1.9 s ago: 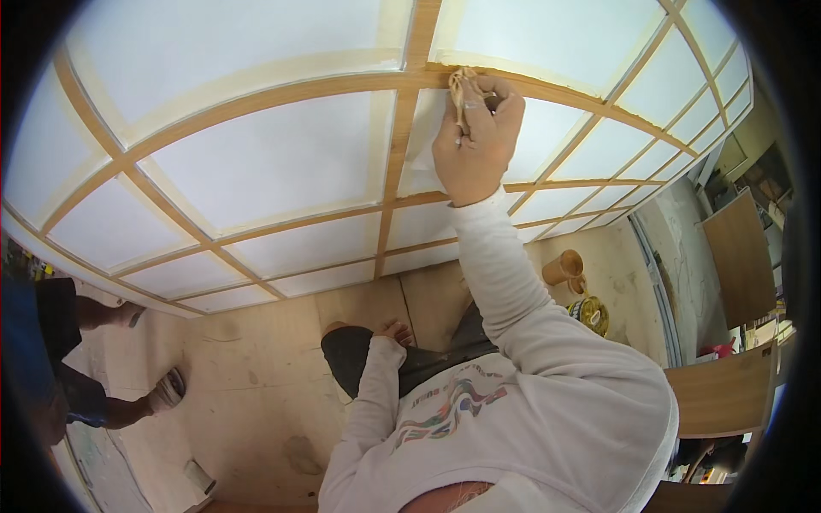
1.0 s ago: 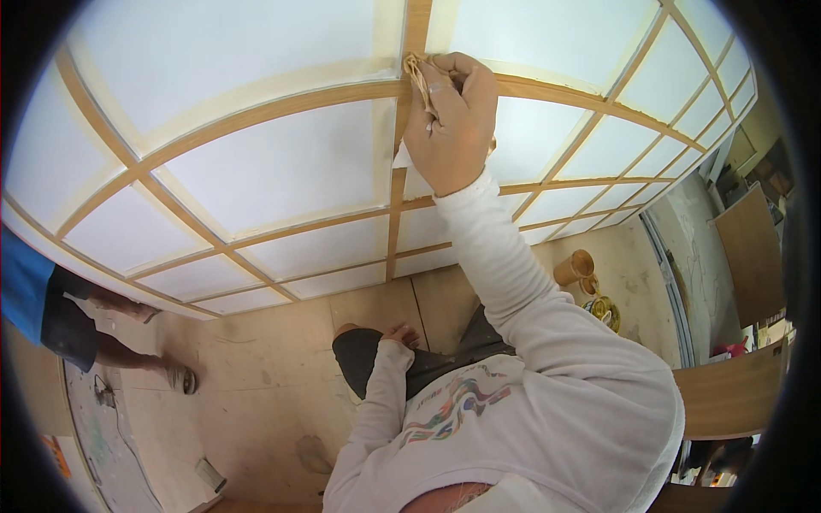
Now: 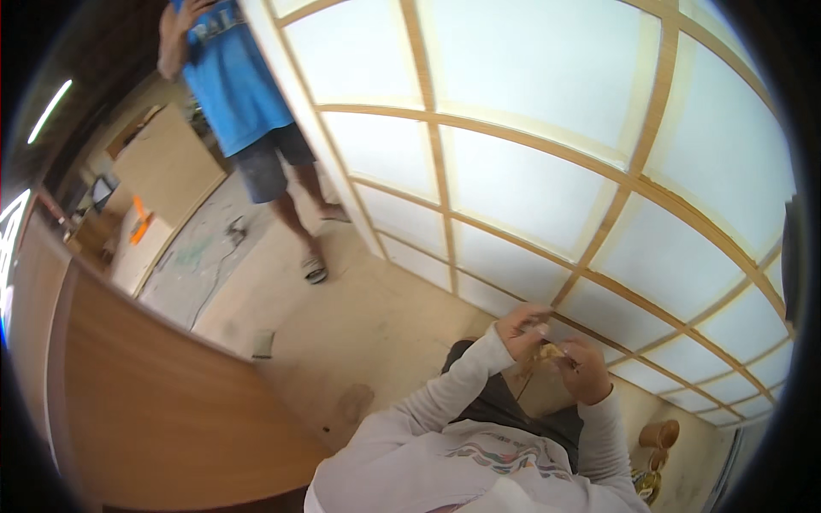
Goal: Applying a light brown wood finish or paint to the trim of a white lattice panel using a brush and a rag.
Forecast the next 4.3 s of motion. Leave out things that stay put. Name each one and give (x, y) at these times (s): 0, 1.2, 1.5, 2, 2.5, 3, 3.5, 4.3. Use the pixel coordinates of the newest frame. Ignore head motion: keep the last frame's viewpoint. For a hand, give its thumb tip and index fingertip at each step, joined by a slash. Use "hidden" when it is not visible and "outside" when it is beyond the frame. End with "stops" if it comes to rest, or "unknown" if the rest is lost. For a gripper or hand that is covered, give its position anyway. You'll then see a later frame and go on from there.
stained white rag: (549, 351) (582, 251) (598, 146) (604, 132) (605, 179) (600, 175) (615, 185) (709, 241)
left hand: (541, 326)/(545, 308) (586, 263)/(578, 217) (594, 173)/(607, 133) (599, 153)/(616, 119) (601, 207)/(611, 164) (601, 202)/(603, 157) (621, 213)/(614, 168) (703, 267)/(715, 224)
right hand: (562, 353)/(557, 342) (619, 366)/(616, 364) (620, 393)/(617, 393) (620, 395)/(619, 394) (616, 395)/(615, 394) (615, 397)/(614, 396) (615, 401)/(614, 400) (620, 411)/(619, 409)

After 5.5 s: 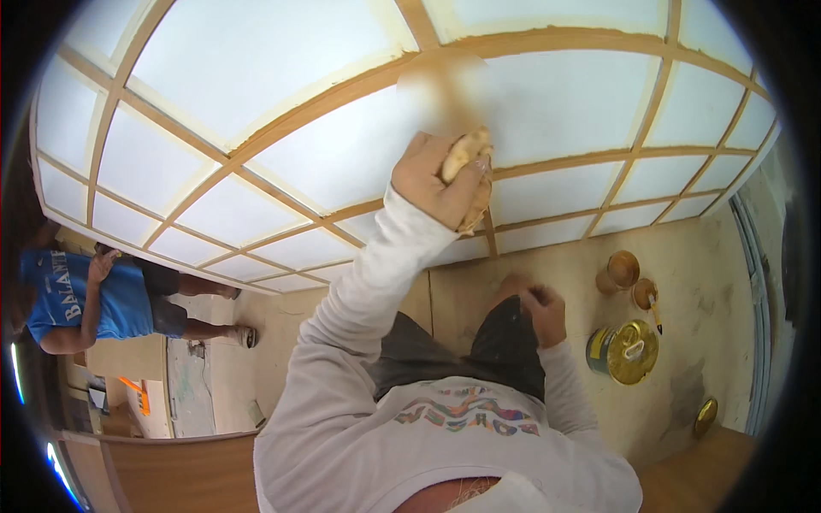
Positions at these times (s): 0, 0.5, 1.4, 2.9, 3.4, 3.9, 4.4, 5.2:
stained white rag: (471, 167) (480, 236) (448, 159) (457, 179) (479, 220) (438, 220) (388, 235) (366, 280)
left hand: (472, 155)/(467, 124) (462, 212)/(459, 185) (465, 320)/(463, 313) (469, 334)/(464, 321) (466, 335)/(461, 321) (470, 340)/(464, 325) (483, 355)/(478, 334) (476, 350)/(473, 331)
right hand: (525, 286)/(524, 282) (506, 222)/(506, 198) (472, 108)/(481, 95) (475, 106)/(482, 103) (488, 187)/(493, 179) (441, 185)/(451, 180) (389, 199)/(400, 196) (346, 263)/(358, 254)

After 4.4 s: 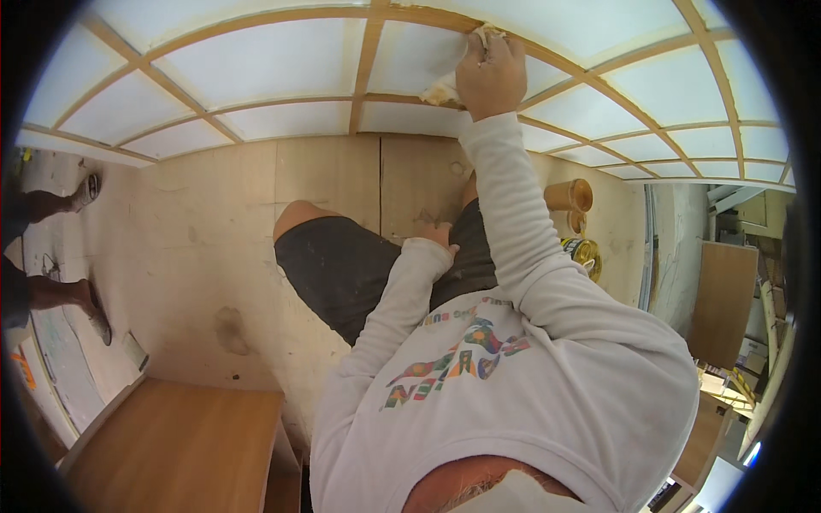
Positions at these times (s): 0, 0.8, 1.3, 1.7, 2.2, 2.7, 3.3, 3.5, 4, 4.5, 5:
stained white rag: (459, 74) (383, 125) (622, 269) (584, 321) (586, 293) (573, 267) stops
yellow-handled paintbrush: (584, 233) (584, 233) (584, 233) (584, 233) (584, 233) (565, 228) (558, 235) (556, 234) (555, 237) (585, 234) (611, 208)
left hand: (455, 246)/(444, 222) (437, 240)/(430, 217) (406, 238)/(403, 219) (395, 233)/(389, 217) (400, 181)/(396, 158) (431, 164)/(423, 137) (509, 220)/(517, 202) (495, 227)/(503, 208) (492, 225)/(497, 209) (508, 210)/(517, 196) (518, 253)/(535, 245)
right hand: (468, 34)/(478, 38) (366, 91)/(369, 85) (622, 238)/(612, 226) (588, 298)/(589, 299) (585, 270)/(588, 271) (558, 243)/(558, 238) (553, 235)/(552, 228) (551, 238)/(551, 237) (554, 243)/(557, 248) (585, 240)/(585, 245) (621, 214)/(617, 210)

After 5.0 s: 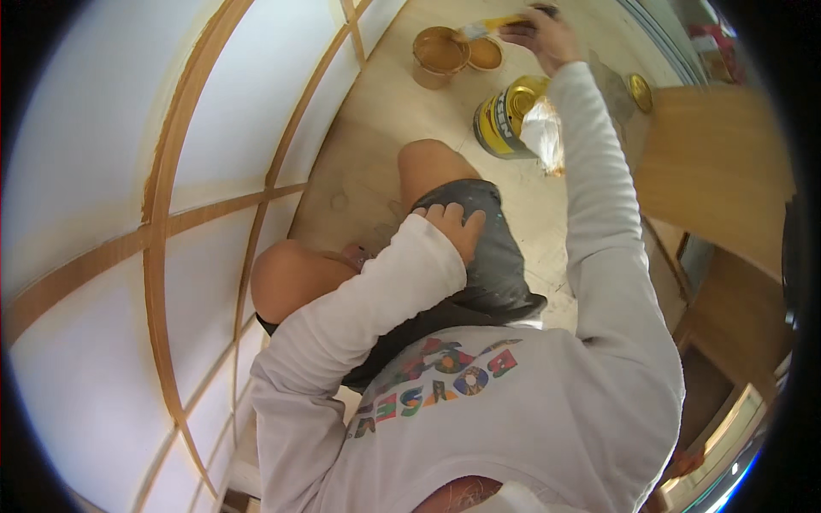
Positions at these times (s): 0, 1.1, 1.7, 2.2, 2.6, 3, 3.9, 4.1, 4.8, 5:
yellow-handled paintbrush: (503, 22) (473, 30) (463, 47) (500, 49) (499, 40) (503, 41) (451, 68) (400, 108) (375, 104) (375, 101)
left hand: (461, 252)/(470, 215) (414, 343)/(414, 295) (407, 340)/(403, 289) (400, 339)/(396, 287) (403, 336)/(401, 285) (405, 342)/(404, 291) (414, 353)/(416, 305) (414, 361)/(418, 318) (404, 358)/(399, 332) (401, 359)/(395, 331)
right hand: (523, 9)/(513, 6) (484, 27)/(493, 14) (463, 44)/(468, 23) (518, 44)/(524, 36) (507, 32)/(516, 19) (510, 32)/(518, 25) (449, 83)/(451, 82) (395, 98)/(391, 105) (369, 97)/(371, 103) (369, 94)/(370, 98)

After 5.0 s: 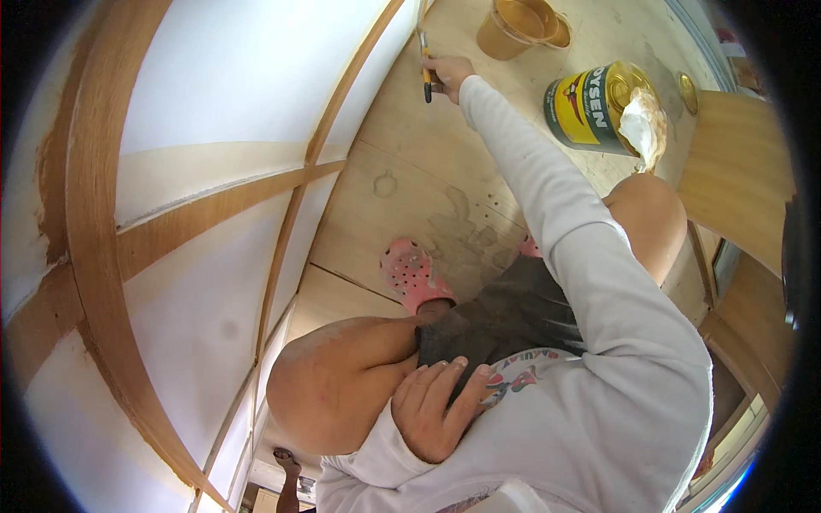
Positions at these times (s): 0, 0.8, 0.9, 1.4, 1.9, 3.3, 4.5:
yellow-handled paintbrush: (426, 67) (421, 60) (421, 61) (422, 54) (421, 61) (420, 21) (484, 9)
right hand: (419, 58)/(419, 63) (413, 50)/(418, 59) (413, 52)/(419, 61) (415, 46)/(416, 47) (415, 52)/(418, 58) (414, 11)/(414, 17) (492, 14)/(501, 13)

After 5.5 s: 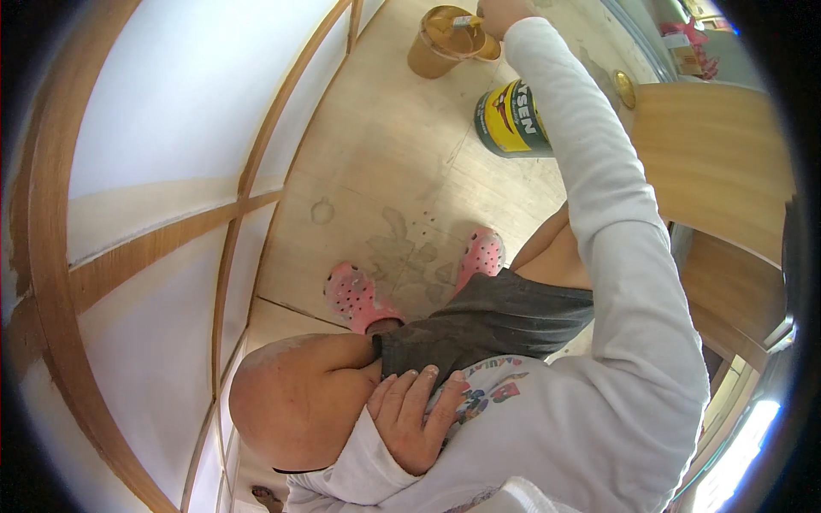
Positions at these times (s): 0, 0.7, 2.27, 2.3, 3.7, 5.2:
yellow-handled paintbrush: (470, 21) (506, 38) (360, 80) (360, 80) (355, 55) (363, 85)
left hand: (456, 407)/(458, 374) (463, 407)/(470, 368) (437, 404)/(441, 375) (437, 404)/(441, 375) (436, 408)/(445, 381) (440, 401)/(438, 372)
right hand: (483, 24)/(495, 19) (520, 40)/(518, 29) (352, 74)/(356, 75) (352, 73)/(356, 75) (352, 47)/(353, 46) (354, 73)/(355, 73)

